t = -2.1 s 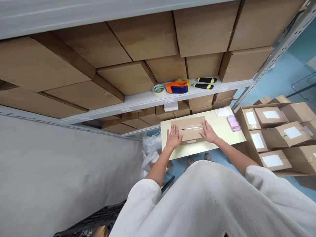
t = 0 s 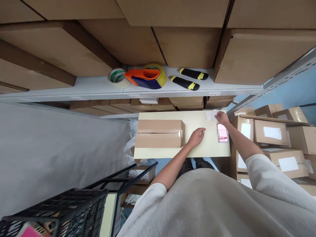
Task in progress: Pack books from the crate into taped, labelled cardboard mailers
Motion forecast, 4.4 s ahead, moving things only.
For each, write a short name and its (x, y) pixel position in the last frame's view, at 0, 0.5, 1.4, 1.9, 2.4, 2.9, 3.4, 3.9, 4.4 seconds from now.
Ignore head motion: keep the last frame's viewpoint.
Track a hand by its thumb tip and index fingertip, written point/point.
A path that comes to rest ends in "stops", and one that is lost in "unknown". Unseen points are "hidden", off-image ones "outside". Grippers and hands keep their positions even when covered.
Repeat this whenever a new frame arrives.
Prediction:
white shipping label: (213, 115) (215, 115) (214, 116) (210, 114) (202, 112) (202, 119) (183, 126) (158, 136) (156, 136)
left hand: (203, 133)/(207, 130) (215, 119)/(211, 113) (210, 119)/(211, 116) (201, 116)/(201, 112) (198, 114)/(196, 110) (196, 119)/(192, 112) (171, 124)/(168, 118) (146, 138)/(144, 130) (146, 136)/(143, 127)
right hand: (216, 116)/(216, 117) (217, 118)/(219, 119) (221, 117)/(222, 118) (229, 117)/(230, 117) (230, 119)/(230, 119) (213, 128)/(213, 120) (192, 127)/(192, 127) (165, 137)/(166, 134) (166, 138)/(168, 127)

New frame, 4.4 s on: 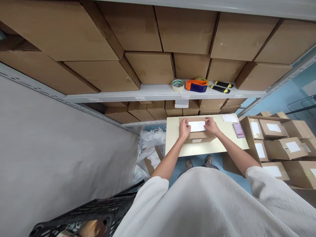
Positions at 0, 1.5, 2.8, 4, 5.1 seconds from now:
taped cardboard mailer box: (197, 129) (197, 129) (213, 131) (273, 129) (283, 121)
white shipping label: (197, 126) (196, 127) (216, 130) (278, 129) (287, 112)
left hand: (189, 126)/(188, 119) (192, 132)/(194, 125) (203, 134)/(200, 125) (256, 135)/(257, 125) (273, 129)/(272, 115)
right hand: (205, 126)/(204, 119) (195, 133)/(198, 124) (226, 136)/(231, 130) (284, 136)/(291, 128) (288, 130)/(302, 125)

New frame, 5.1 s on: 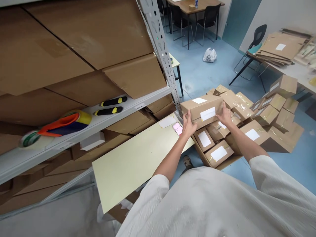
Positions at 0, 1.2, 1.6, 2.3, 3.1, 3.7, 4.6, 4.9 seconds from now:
taped cardboard mailer box: (203, 110) (205, 107) (207, 106) (214, 105) (214, 106) (214, 109) (214, 109) hidden
white shipping label: (199, 101) (203, 103) (206, 103) (213, 102) (214, 103) (214, 104) (214, 104) hidden
left hand: (197, 124)/(189, 109) (201, 124)/(197, 115) (203, 123)/(201, 114) (209, 124)/(208, 114) (203, 127)/(203, 115) (188, 141)/(188, 129) (137, 188)/(133, 175) (98, 223)/(90, 211)
right hand: (216, 113)/(225, 102) (222, 112)/(226, 100) (219, 114)/(219, 105) (219, 119)/(218, 108) (214, 123)/(213, 113) (199, 136)/(197, 128) (156, 168)/(153, 163) (116, 194)/(113, 191)

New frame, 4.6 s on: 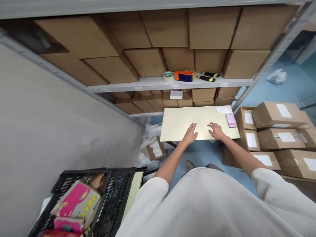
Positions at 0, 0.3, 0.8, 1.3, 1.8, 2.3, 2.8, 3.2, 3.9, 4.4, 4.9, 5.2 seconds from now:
pink book with green title: (69, 224) (69, 224) (69, 224) (69, 224) (69, 224) (67, 226) (59, 219) (56, 205) (127, 134) (161, 126) (171, 124) (175, 122)
left hand: (196, 133)/(196, 124) (171, 136)/(169, 127) (136, 164)/(129, 158) (102, 217)/(91, 213) outside outside/(80, 233) outside/(74, 234) (76, 219)/(86, 210) (122, 145)/(121, 145) (152, 132)/(154, 129) (163, 126)/(163, 124) (168, 125)/(167, 123)
right hand: (210, 130)/(207, 126) (183, 129)/(179, 126) (145, 148)/(142, 149) (101, 196)/(98, 200) (80, 219)/(79, 216) (78, 224)/(80, 225) (54, 213)/(62, 208) (53, 200)/(62, 194) (137, 128)/(144, 122) (167, 127)/(169, 127) (177, 126)/(177, 126) (181, 125)/(181, 126)

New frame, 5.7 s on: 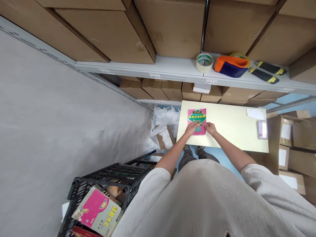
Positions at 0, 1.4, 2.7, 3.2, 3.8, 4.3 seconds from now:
pink book with green title: (197, 122) (195, 120) (191, 118) (191, 117) (190, 114) (189, 113)
left hand: (198, 125)/(198, 124) (191, 127)/(189, 123) (184, 127)/(184, 121) (185, 134)/(188, 126) (185, 132)/(188, 122) (186, 133)/(189, 126)
right hand: (204, 127)/(203, 126) (203, 127)/(204, 124) (199, 131)/(198, 129) (197, 131)/(197, 128) (195, 130)/(194, 126) (235, 113)/(234, 109)

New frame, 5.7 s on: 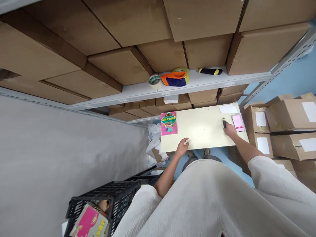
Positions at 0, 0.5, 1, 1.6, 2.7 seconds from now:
orange and blue tape dispenser: (175, 78) (175, 78) (174, 79) (196, 96) (218, 123)
left hand: (187, 142)/(188, 139) (185, 141)/(186, 137) (178, 141)/(179, 138) (180, 137)/(182, 134) (186, 140)/(188, 137)
right hand: (224, 128)/(225, 126) (211, 112)/(210, 110) (178, 81)/(178, 77) (196, 106)/(197, 101) (215, 128)/(216, 127)

